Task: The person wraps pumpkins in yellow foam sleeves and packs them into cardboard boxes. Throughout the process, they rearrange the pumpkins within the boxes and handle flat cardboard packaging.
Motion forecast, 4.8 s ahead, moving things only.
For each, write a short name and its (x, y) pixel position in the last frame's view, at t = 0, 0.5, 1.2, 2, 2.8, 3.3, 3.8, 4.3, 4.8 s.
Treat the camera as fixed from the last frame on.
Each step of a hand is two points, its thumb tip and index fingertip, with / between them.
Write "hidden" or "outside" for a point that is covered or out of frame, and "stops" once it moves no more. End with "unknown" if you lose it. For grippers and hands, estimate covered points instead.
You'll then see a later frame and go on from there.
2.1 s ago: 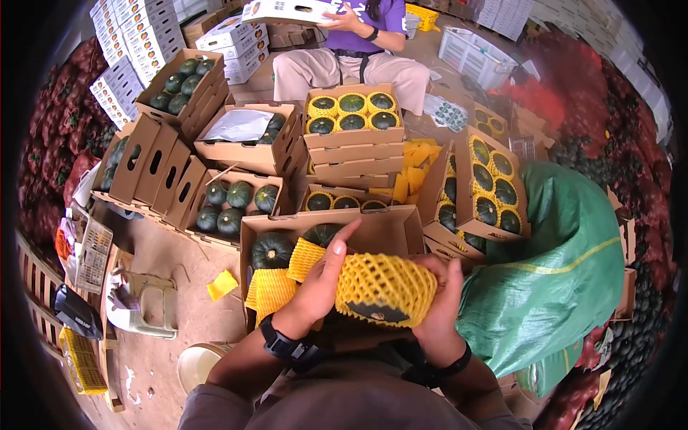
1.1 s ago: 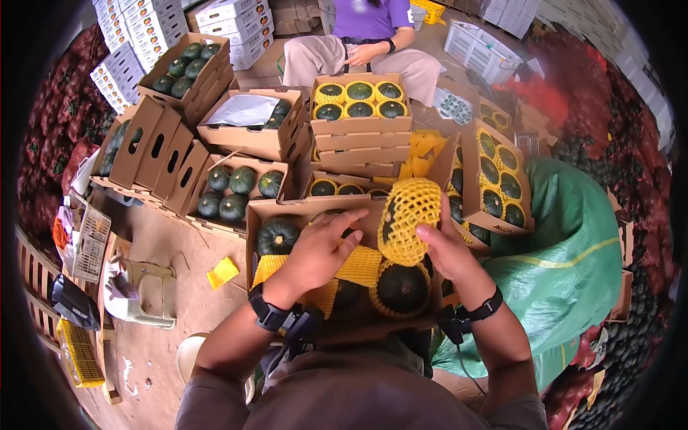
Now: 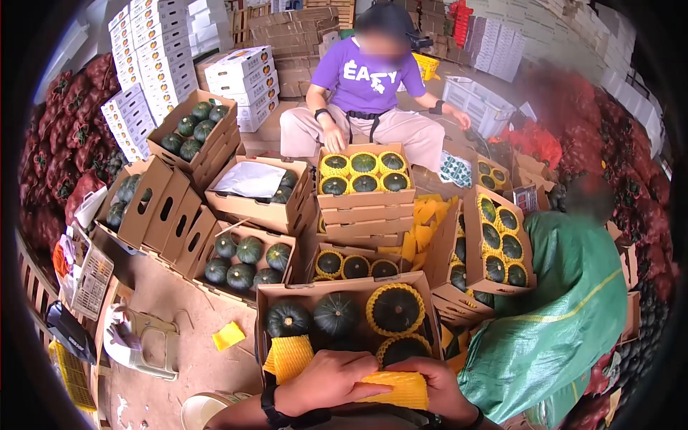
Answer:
dark green pumpkin: (335, 313) (335, 313) (335, 313) (335, 313) (329, 312) (337, 370) (336, 347) (319, 349) (337, 317)
yellow foam net sleeve: (393, 389) (372, 370) (418, 342) (355, 385) (284, 340) (320, 327) (332, 330) (299, 352) (329, 319)
left hand: (388, 388)/(367, 374) (378, 373)/(349, 365) (423, 382)/(424, 354) (352, 387)/(358, 379) (284, 359)/(280, 316) (294, 384)/(323, 342) (347, 364)/(307, 318) (288, 343)/(313, 322) (326, 392)/(335, 357)
right hand: (404, 377)/(391, 366) (418, 358)/(412, 340) (440, 344)/(438, 323) (383, 368)/(367, 356) (326, 328)/(331, 285) (359, 355)/(335, 341) (356, 330)/(355, 302) (325, 376)/(332, 312) (334, 340)/(317, 307)

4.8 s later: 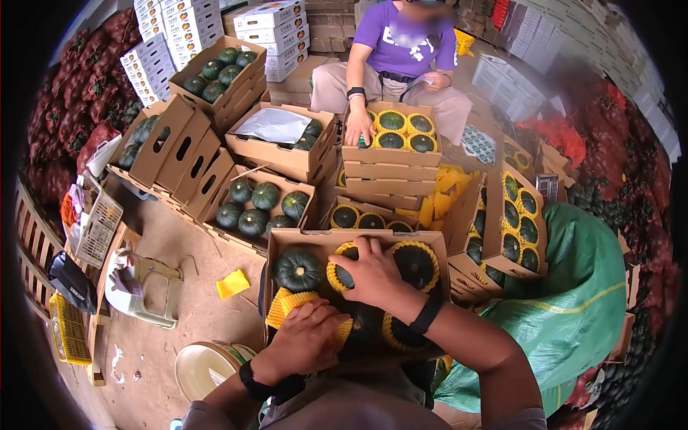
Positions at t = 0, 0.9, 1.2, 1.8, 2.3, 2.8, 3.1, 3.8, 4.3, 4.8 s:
dark green pumpkin: (363, 326) (363, 326) (363, 326) (363, 326) (363, 326) (363, 326) (358, 317) (346, 296) (373, 315) (356, 314)
yellow foam net sleeve: (290, 307) (334, 333) (360, 370) (375, 332) (355, 362) (363, 387) (312, 366) (278, 288) (366, 300) (350, 296)
yellow foam net sleeve: (340, 332) (416, 272) (422, 273) stops
left hand: (331, 350)/(348, 311) (323, 334)/(317, 323) (371, 366)/(334, 349) (352, 316)/(370, 315) (354, 344)/(341, 344) (322, 372)/(350, 367) (213, 392)/(326, 331) (348, 342)/(311, 270) (367, 347)/(346, 286) (356, 332)/(337, 280)
right hand: (346, 293)/(334, 256) (442, 290)/(433, 274) (383, 361)/(367, 347) (410, 310)/(391, 299) (394, 328)/(374, 319) (384, 341)/(377, 347) (356, 350)/(333, 330) (378, 363)/(389, 320) (404, 291)/(411, 275) (382, 302)/(373, 275)

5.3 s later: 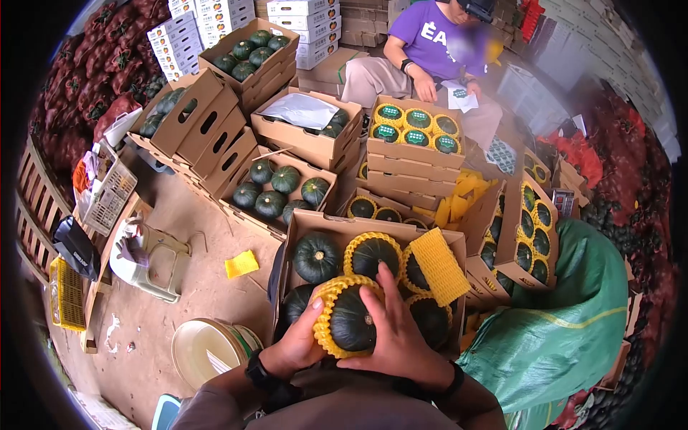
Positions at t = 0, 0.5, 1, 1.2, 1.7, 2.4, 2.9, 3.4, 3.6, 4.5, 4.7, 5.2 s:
dark green pumpkin: (351, 316) (364, 321) (367, 323) stops
dark green pumpkin: (299, 305) (299, 305) (299, 305) (299, 305) (299, 305) (299, 305) (299, 305) (301, 321) (319, 274) (344, 293) (349, 300) (326, 323)
yellow foam net sleeve: (335, 312) (358, 321) (371, 322) stops
yellow foam net sleeve: (439, 266) (439, 266) (378, 318) (387, 341) (420, 289) (392, 318) (255, 261) (226, 261) (253, 278) (344, 266) (345, 274) (313, 320)
left hand: (318, 297)/(344, 284) (317, 337)/(335, 299) (361, 330)/(368, 299) (374, 339)/(363, 326) (413, 335)/(405, 299) (367, 330)/(363, 325) (157, 284)/(233, 212) (173, 281)/(209, 233) (273, 325)/(250, 251) (342, 316)/(296, 253) (348, 318)/(308, 254) (284, 297)/(318, 285)
right hand: (347, 348)/(367, 282) (356, 340)/(349, 308) (399, 343)/(390, 321) (414, 324)/(396, 313) (414, 308)/(427, 292) (419, 300)/(403, 292) (319, 300)/(311, 274) (319, 344)/(289, 299) (318, 317)/(329, 257) (380, 290)/(394, 271) (375, 284)/(369, 253) (317, 366)/(314, 296)

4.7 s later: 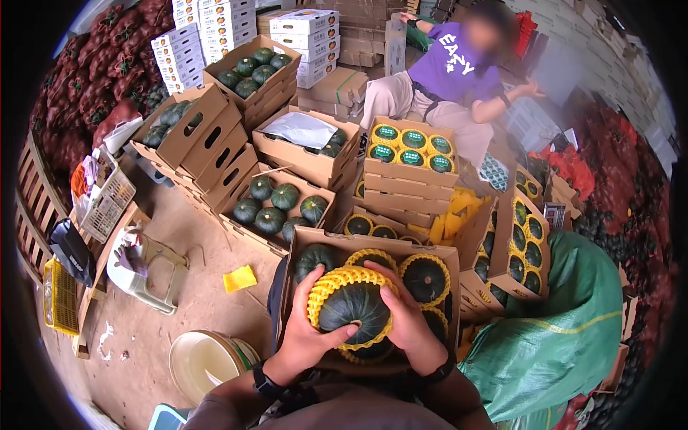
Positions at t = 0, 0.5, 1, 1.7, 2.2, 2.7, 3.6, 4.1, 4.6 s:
dark green pumpkin: (353, 310) (330, 331) (303, 331) (314, 330) stops
yellow foam net sleeve: (348, 286) (318, 329) (296, 329) (314, 329) stops
yellow foam net sleeve: hidden hidden hidden hidden hidden (481, 298) (421, 321) (367, 347) (326, 293)
left hand: (352, 326)/(314, 267) (292, 306)/(323, 296) (277, 344)/(270, 348) (280, 335)/(273, 322) (296, 328)/(290, 312) (364, 339)/(360, 282) (397, 341)/(405, 335) (363, 341)/(361, 332) (326, 266)/(316, 254)
right hand: (378, 293)/(371, 266) (324, 371)/(323, 304) (310, 359)/(291, 316) (444, 321)/(452, 310) (435, 329)/(435, 325) (483, 324)/(493, 314) (441, 303)/(432, 292) (407, 317)/(388, 315) (329, 300)/(329, 271)

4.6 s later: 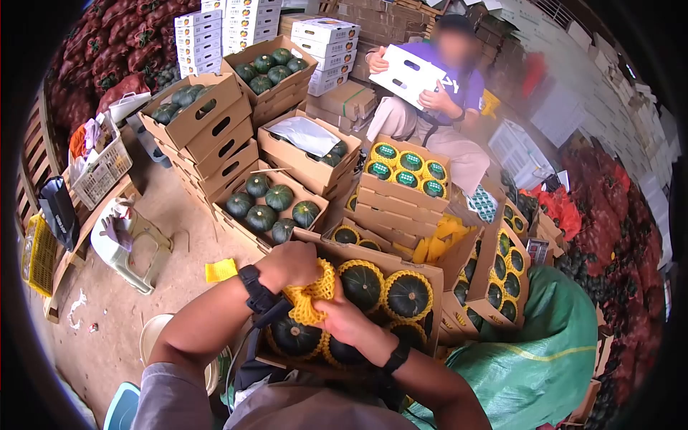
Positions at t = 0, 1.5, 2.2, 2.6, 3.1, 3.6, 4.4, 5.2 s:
open cardboard box of sleeved pumpkins: (353, 306) (353, 306) (348, 309) (346, 313) (383, 254) (374, 254) (375, 244) (375, 244)
dark green pumpkin: (407, 296) (407, 296) (407, 296) (407, 296) (436, 250) (410, 254) (400, 255) (400, 255)
dark green pumpkin: (359, 287) (359, 287) (359, 287) (359, 287) (393, 233) (380, 242) (374, 244) (374, 244)
dark green pumpkin: (348, 347) (348, 347) (348, 347) (348, 347) (376, 281) (370, 266) (356, 258) hidden
dark green pumpkin: (296, 333) (296, 333) (296, 333) (296, 333) (321, 256) (338, 252) (333, 244) hidden
dark green pumpkin: hidden (318, 290) (311, 276) (307, 272) (347, 208) (353, 228) stops
yellow foam net sleeve: (407, 296) (407, 296) (407, 296) (407, 296) (436, 250) (410, 254) (400, 255) (400, 255)
yellow foam net sleeve: (359, 287) (359, 287) (359, 287) (359, 287) (393, 233) (381, 242) (374, 244) (374, 244)
yellow foam net sleeve: (346, 349) (346, 349) (346, 349) (346, 349) (376, 281) (370, 266) (356, 258) hidden
yellow foam net sleeve: (296, 335) (296, 335) (296, 335) (296, 335) (322, 256) (338, 252) (333, 244) hidden
yellow foam net sleeve: (312, 293) (313, 289) (306, 275) (307, 272) (347, 208) (353, 228) stops
left hand: (317, 267)/(308, 255) (283, 276)/(288, 264) (264, 289)/(257, 294) (272, 320)/(268, 300) (316, 230)/(319, 226) (343, 215)/(349, 229) (254, 202)/(233, 204) (250, 222)/(239, 232)
right hand: (315, 300)/(317, 273) (317, 309)/(332, 251) (304, 301)/(305, 258) (391, 300)/(402, 267) (453, 286)/(448, 283) (424, 272)/(418, 279) (309, 218)/(324, 222) (322, 215)/(322, 218)

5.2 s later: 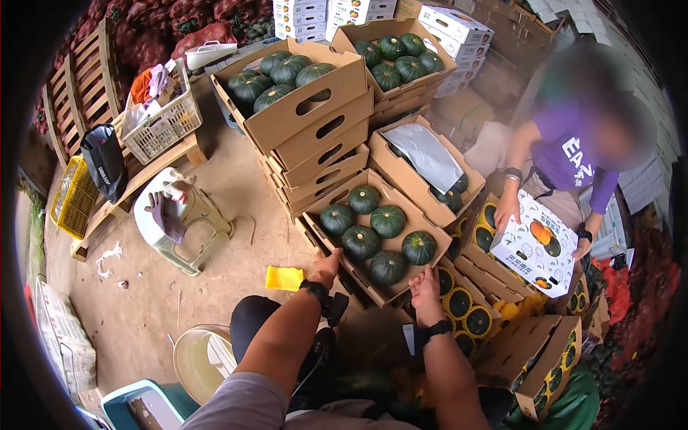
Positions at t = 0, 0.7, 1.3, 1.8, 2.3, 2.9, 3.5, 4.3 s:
open cardboard box of bare pumpkins: (375, 236) (389, 262) (399, 289) (451, 401) (432, 397) stops
green pumpkin with a yellow patch: (363, 199) (375, 226) (377, 245) (423, 361) (414, 353) (340, 366) (323, 342) (409, 339)
thin cardboard strip: (386, 198) (386, 198) (386, 198) hidden hidden (347, 347) (449, 391) hidden
left hand: (339, 249)/(320, 251) (359, 218)/(355, 222) (374, 249)/(345, 262) (420, 397)/(396, 387) (416, 396)/(449, 367) (311, 385)/(380, 379) (292, 364)/(339, 357) (421, 372)/(442, 351)
right hand: (426, 268)/(424, 269) (447, 290)/(445, 288) (473, 320)/(473, 312) (513, 424)/(520, 410) outside/(511, 419) (408, 372)/(405, 358) (460, 420)/(468, 393) (458, 428)/(458, 421)

